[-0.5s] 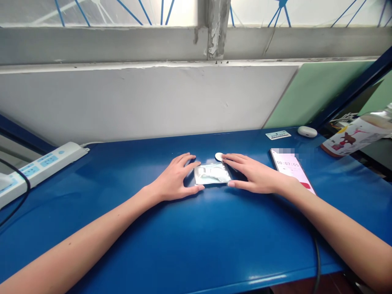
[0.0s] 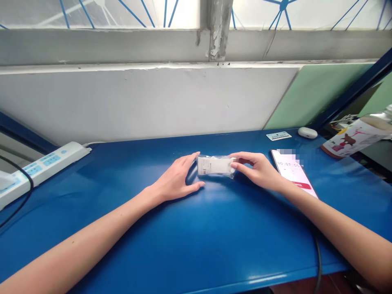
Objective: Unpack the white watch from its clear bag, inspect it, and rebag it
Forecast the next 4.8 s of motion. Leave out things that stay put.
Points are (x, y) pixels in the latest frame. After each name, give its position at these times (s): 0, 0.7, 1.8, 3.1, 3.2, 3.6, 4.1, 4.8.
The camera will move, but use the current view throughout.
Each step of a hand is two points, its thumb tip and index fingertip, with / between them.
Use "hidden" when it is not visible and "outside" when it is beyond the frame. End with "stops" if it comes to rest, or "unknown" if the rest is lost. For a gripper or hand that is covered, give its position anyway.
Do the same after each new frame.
clear plastic bag with white card and round tag: (216, 167) (213, 175) (210, 175) (209, 178) (209, 178) (209, 175) stops
left hand: (202, 184)/(201, 153) (203, 189)/(204, 165) (200, 189)/(203, 167) (201, 191)/(206, 170) (201, 190)/(204, 169) stops
right hand: (232, 165)/(226, 162) (227, 180)/(221, 159) (231, 172)/(226, 175) (224, 181)/(219, 178) (225, 179)/(219, 176) (233, 175)/(228, 171) (228, 182)/(222, 171) (235, 169)/(225, 162)

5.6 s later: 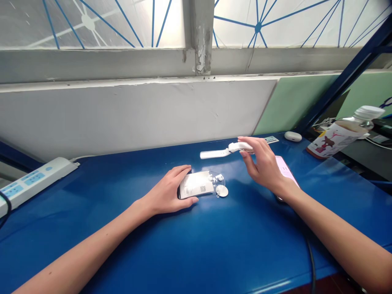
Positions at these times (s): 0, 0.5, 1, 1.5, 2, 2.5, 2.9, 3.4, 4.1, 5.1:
clear plastic bag with white card and round tag: (198, 184) (182, 179) stops
white wristwatch: (234, 147) (217, 161) (192, 151) (195, 154) (195, 150) (193, 153) (191, 152) (194, 156) (208, 140) (189, 160)
left hand: (195, 199)/(194, 169) (195, 182)/(193, 163) (197, 174)/(209, 184) (204, 178)/(214, 193) (202, 177)/(214, 192) (201, 179)/(212, 191) (203, 177)/(209, 186) (206, 178)/(212, 190) (209, 186)/(220, 195) (205, 176)/(208, 179)
right hand: (243, 153)/(238, 140) (223, 160)/(224, 157) (188, 140)/(184, 153) (193, 143)/(173, 154) (188, 149)/(172, 156) (190, 148)/(171, 156) (192, 143)/(177, 150) (185, 154)/(173, 155) (202, 136)/(188, 135) (178, 160)/(187, 160)

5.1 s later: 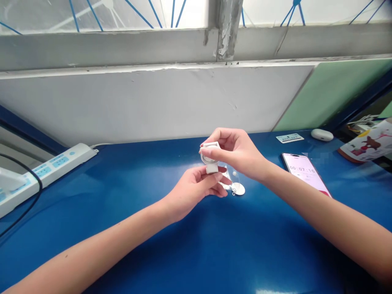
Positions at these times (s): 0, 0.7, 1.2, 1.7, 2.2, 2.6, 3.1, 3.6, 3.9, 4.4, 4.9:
clear plastic bag with white card and round tag: (224, 177) (224, 177) (224, 177) (224, 177) (224, 177) (217, 180) stops
white wristwatch: (210, 154) (216, 159) (214, 159) (211, 154) (229, 182) (235, 172) (238, 171) (228, 175) (230, 174) hidden hidden
left hand: (227, 172)/(228, 176) (231, 178)/(236, 186) (226, 173)/(230, 181) (218, 169)/(221, 172) (218, 189)/(232, 173) (218, 191)/(219, 172) stops
right hand: (200, 153)/(208, 153) (216, 125)/(192, 144) (217, 123)/(190, 147) (212, 151)/(198, 145) (251, 189)/(232, 189) (255, 172)/(244, 173) (256, 172)/(245, 174) (244, 184)/(228, 179) (243, 186)/(231, 171) (237, 195)/(228, 174) (238, 199)/(231, 180)

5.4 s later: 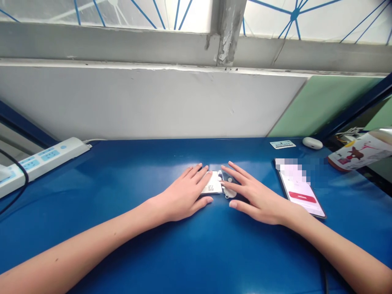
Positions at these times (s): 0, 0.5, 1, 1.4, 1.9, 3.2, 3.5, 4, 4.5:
clear plastic bag with white card and round tag: (211, 183) (211, 183) (212, 183) (212, 184) (212, 183) (227, 187) (223, 193) (220, 193) (218, 188)
white wristwatch: hidden hidden hidden hidden hidden (230, 181) (224, 184) (219, 183) (217, 179)
left hand: (211, 200)/(213, 175) (212, 202)/(212, 174) (212, 201)/(213, 175) (211, 200)/(214, 175) (210, 196)/(214, 175) (215, 205)/(211, 165) (216, 217)/(213, 165) (216, 214)/(214, 175) (213, 206)/(207, 167)
right hand: (230, 204)/(220, 183) (228, 201)/(218, 178) (227, 200)/(216, 178) (224, 201)/(215, 176) (223, 202)/(214, 178) (239, 168)/(236, 174) (233, 174)/(227, 173) (233, 208)/(224, 169) (232, 202)/(225, 168)

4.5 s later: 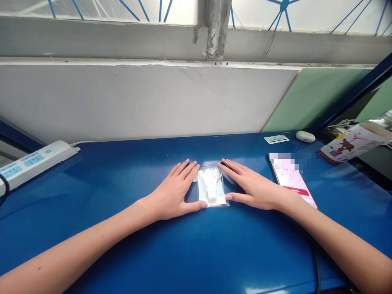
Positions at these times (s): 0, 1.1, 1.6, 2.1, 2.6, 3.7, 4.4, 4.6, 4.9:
clear plastic bag with white card and round tag: (212, 187) (206, 186) (207, 186) (204, 186) (206, 183) (209, 186) (210, 184) stops
left hand: (206, 205)/(200, 166) (202, 207)/(198, 169) (203, 212)/(199, 165) (197, 195)/(197, 164) (200, 204)/(201, 169) (199, 207)/(197, 175) (199, 195)/(199, 175) (196, 189)/(200, 177) (198, 193)/(197, 157)
right hand: (225, 200)/(218, 166) (220, 208)/(213, 163) (221, 209)/(213, 163) (221, 196)/(218, 172) (225, 193)/(216, 164) unknown

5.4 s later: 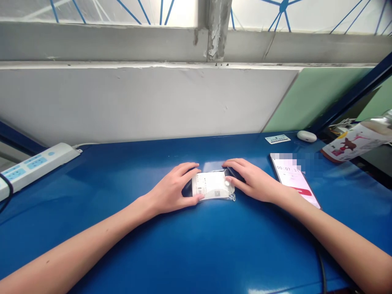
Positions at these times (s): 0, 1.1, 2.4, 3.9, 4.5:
left hand: (201, 197)/(203, 174) (203, 203)/(198, 174) (202, 204)/(195, 181) (199, 198)/(207, 176) (196, 195)/(202, 173)
right hand: (227, 179)/(220, 171) (231, 202)/(220, 169) (233, 205)/(221, 167) (229, 183)/(212, 170) (228, 180)/(219, 180)

